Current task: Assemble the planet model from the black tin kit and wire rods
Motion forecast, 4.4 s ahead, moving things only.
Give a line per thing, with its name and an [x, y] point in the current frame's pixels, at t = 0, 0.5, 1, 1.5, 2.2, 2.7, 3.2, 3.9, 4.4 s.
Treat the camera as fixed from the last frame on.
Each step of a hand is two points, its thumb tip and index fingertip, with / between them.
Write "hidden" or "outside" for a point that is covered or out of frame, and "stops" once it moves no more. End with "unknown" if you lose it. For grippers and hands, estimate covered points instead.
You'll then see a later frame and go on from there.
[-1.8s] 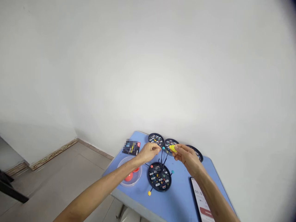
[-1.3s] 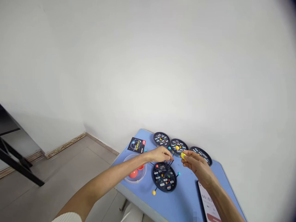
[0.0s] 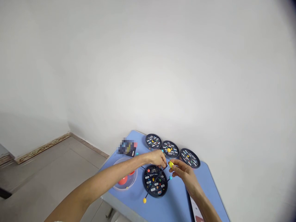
left hand: [164, 167]/[165, 169] [164, 169]/[166, 171] [165, 170]/[166, 173] [166, 171]/[167, 173] [167, 172]/[168, 172] stops
right hand: [171, 164]/[169, 162] [168, 166]/[167, 163] [168, 164]/[167, 165] [169, 166]/[167, 166] [172, 167]/[164, 166] [170, 167]/[166, 166] [171, 168]/[165, 166] [168, 167]/[169, 174] [165, 167]/[167, 173]

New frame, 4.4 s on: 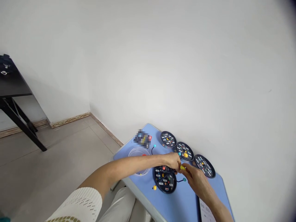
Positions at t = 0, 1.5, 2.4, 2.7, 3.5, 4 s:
left hand: [180, 174]/[180, 174] [179, 175]/[179, 175] [175, 154]/[177, 159] [147, 153]/[149, 157] [140, 175]/[138, 176] [140, 175]/[142, 178]
right hand: [181, 168]/[181, 173] [182, 168]/[186, 179] [194, 173]/[194, 177] [184, 178]/[181, 176] [170, 171]/[168, 177] [173, 173]/[170, 178]

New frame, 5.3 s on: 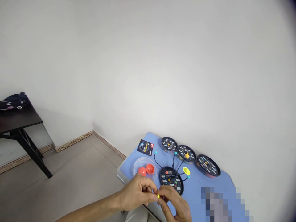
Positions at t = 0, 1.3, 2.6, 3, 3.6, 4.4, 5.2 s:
tiny yellow planet bead: [158, 196] hidden hidden hidden [197, 185] [177, 160] [177, 162]
red half-sphere shell: [142, 172] hidden hidden [142, 166] [150, 168] [140, 165] [140, 165]
red half-sphere shell: [150, 168] [150, 168] [151, 160] [150, 159] [149, 162] [148, 166] [148, 166]
left hand: [159, 200]/[155, 199] [145, 176]/[149, 170] [149, 161]/[146, 167] [149, 157]/[146, 164] [154, 161]/[155, 168] [169, 163]/[173, 165] [172, 167]/[176, 169]

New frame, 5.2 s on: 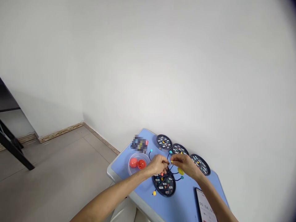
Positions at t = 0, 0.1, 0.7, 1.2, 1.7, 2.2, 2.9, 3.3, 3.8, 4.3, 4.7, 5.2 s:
red half-sphere shell: [134, 163] [134, 163] [134, 163] [134, 163] [134, 163] [134, 163] [134, 163] [134, 163] [135, 159] [137, 156] outside outside
red half-sphere shell: [142, 165] [142, 165] [142, 165] [142, 165] [142, 165] [142, 165] [142, 165] [142, 165] [137, 170] [130, 177] outside outside
left hand: [166, 166]/[170, 168] [168, 166]/[171, 169] [169, 165]/[171, 168] [168, 165]/[171, 168] [172, 163]/[172, 167] [166, 167]/[170, 168] [142, 152]/[146, 152] [136, 163]/[138, 156] [133, 161]/[136, 160] [139, 158]/[140, 154] outside/[158, 202] outside/[170, 221]
right hand: [171, 162]/[172, 163] [171, 162]/[171, 164] [171, 161]/[170, 166] [171, 160]/[169, 168] [177, 163]/[170, 167] [178, 164]/[170, 168] [180, 170]/[174, 169] [146, 179]/[142, 179] [133, 167]/[134, 160] [133, 185]/[132, 170] outside/[180, 214] outside

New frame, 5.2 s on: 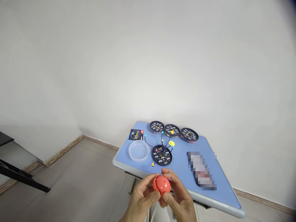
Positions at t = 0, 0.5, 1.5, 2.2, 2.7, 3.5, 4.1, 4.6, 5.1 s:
red half-sphere shell: [156, 184] [157, 191] [158, 199] [159, 194] [153, 190] [155, 186] [154, 188] [154, 187] [152, 184]
red half-sphere shell: [163, 186] [167, 192] [165, 199] [163, 192] [159, 192] [160, 187] [160, 187] [159, 187] [156, 184]
left hand: [160, 191]/[163, 176] [161, 203]/[159, 177] [167, 212]/[164, 182] [163, 204]/[161, 177] [155, 198]/[155, 176] [155, 182]/[162, 181] [152, 176]/[159, 192] [153, 177]/[159, 191] [149, 178]/[154, 187]
right hand: [167, 191]/[165, 177] [169, 199]/[166, 182] [168, 208]/[163, 186] [163, 190]/[156, 189] [161, 205]/[158, 179] [157, 199]/[155, 176] [153, 199]/[152, 180] [151, 196]/[155, 192] [151, 192]/[152, 178]

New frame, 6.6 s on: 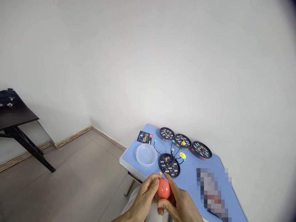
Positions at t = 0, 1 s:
left hand: [159, 177]/[166, 184] [167, 185]/[171, 186]
right hand: [159, 199]/[158, 173] [169, 196]/[165, 179]

